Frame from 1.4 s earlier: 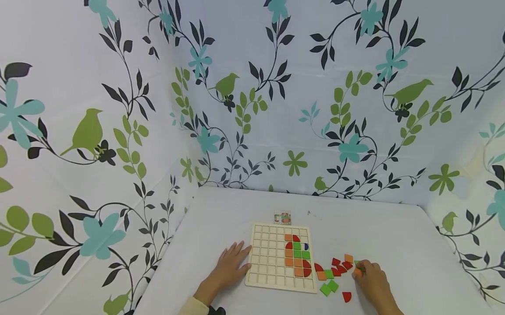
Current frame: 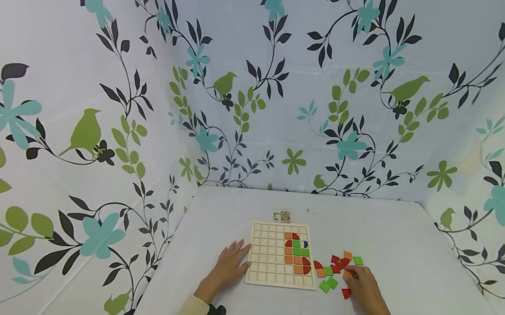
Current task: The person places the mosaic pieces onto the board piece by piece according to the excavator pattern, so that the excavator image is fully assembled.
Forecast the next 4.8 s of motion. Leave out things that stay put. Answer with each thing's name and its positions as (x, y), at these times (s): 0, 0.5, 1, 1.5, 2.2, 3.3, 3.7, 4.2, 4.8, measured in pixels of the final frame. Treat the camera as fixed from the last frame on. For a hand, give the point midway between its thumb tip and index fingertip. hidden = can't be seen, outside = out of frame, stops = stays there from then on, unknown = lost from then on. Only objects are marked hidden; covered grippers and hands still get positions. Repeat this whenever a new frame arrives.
orange square tile: (347, 276) (325, 265) (292, 268) (289, 267) hidden (289, 268) stops
orange square tile: (348, 255) (348, 255) (348, 255) (348, 255) (348, 255) (344, 251) (343, 250) (336, 243) (336, 242)
right hand: (339, 272) (318, 264) (285, 266) (282, 272) (283, 271) unknown

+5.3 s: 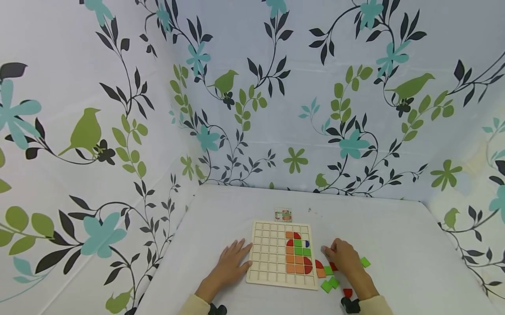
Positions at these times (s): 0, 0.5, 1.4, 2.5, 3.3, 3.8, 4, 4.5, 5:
orange square tile: (337, 242) (337, 242) (337, 242) (337, 242) (337, 242) (336, 240) (335, 240) (326, 239) (317, 234)
red quarter-circle tile: (330, 252) (326, 250) (321, 238) (281, 233) stops
right hand: (323, 251) (320, 251) (314, 238) (275, 235) (281, 235) unknown

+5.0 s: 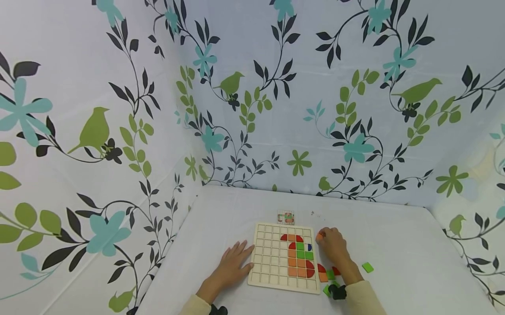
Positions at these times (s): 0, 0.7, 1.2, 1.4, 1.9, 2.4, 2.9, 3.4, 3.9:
orange square tile: (320, 237) (284, 244) stops
red quarter-circle tile: (351, 267) (351, 267) (351, 267) (351, 267) (351, 267) (350, 267) (349, 260) (345, 256) (338, 252)
right hand: (313, 236) (277, 247) (277, 246) (277, 246) (287, 246) (341, 260) (345, 261) (337, 256) (333, 252)

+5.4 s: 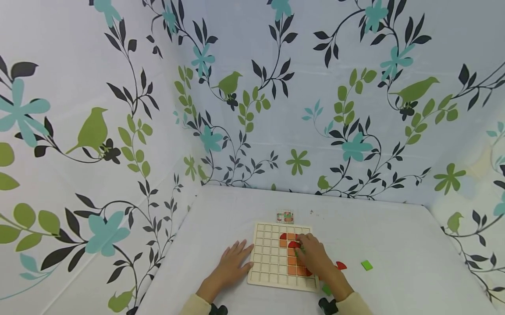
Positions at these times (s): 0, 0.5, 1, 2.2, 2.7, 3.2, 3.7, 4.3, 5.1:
red quarter-circle tile: (297, 243) (283, 251) (283, 251) (328, 245) stops
green square tile: (367, 265) (367, 265) (367, 265) hidden (365, 262) (353, 244) (333, 236) (286, 247) (284, 251)
right hand: (291, 244) (277, 253) (278, 253) unknown

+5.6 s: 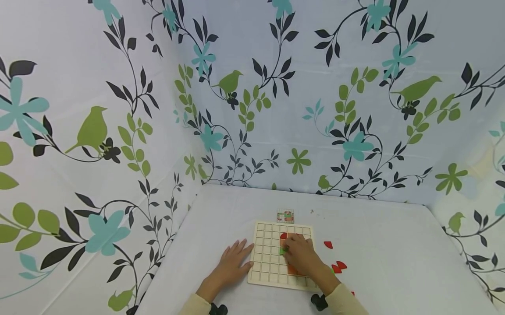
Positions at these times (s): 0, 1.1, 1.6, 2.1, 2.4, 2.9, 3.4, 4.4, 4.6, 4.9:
red quarter-circle tile: (328, 244) (329, 246) (326, 246) (323, 249) (325, 249) (325, 250) (308, 244) (284, 258) stops
right hand: (281, 250) (322, 245) (321, 246) (317, 248) (317, 249) (318, 250) (298, 245) (278, 261) stops

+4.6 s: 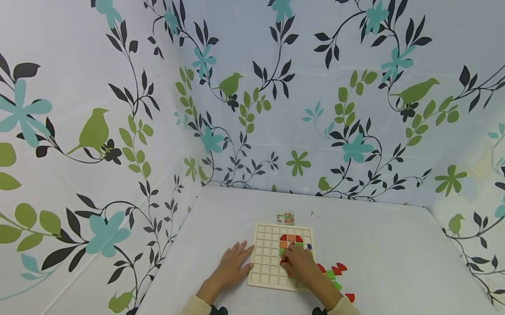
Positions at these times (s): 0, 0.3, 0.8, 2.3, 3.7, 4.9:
red quarter-circle tile: (342, 267) (342, 267) hidden (344, 265) (327, 250) (282, 268)
right hand: (277, 263) (278, 263) (305, 255) (338, 263) (321, 251) (277, 270)

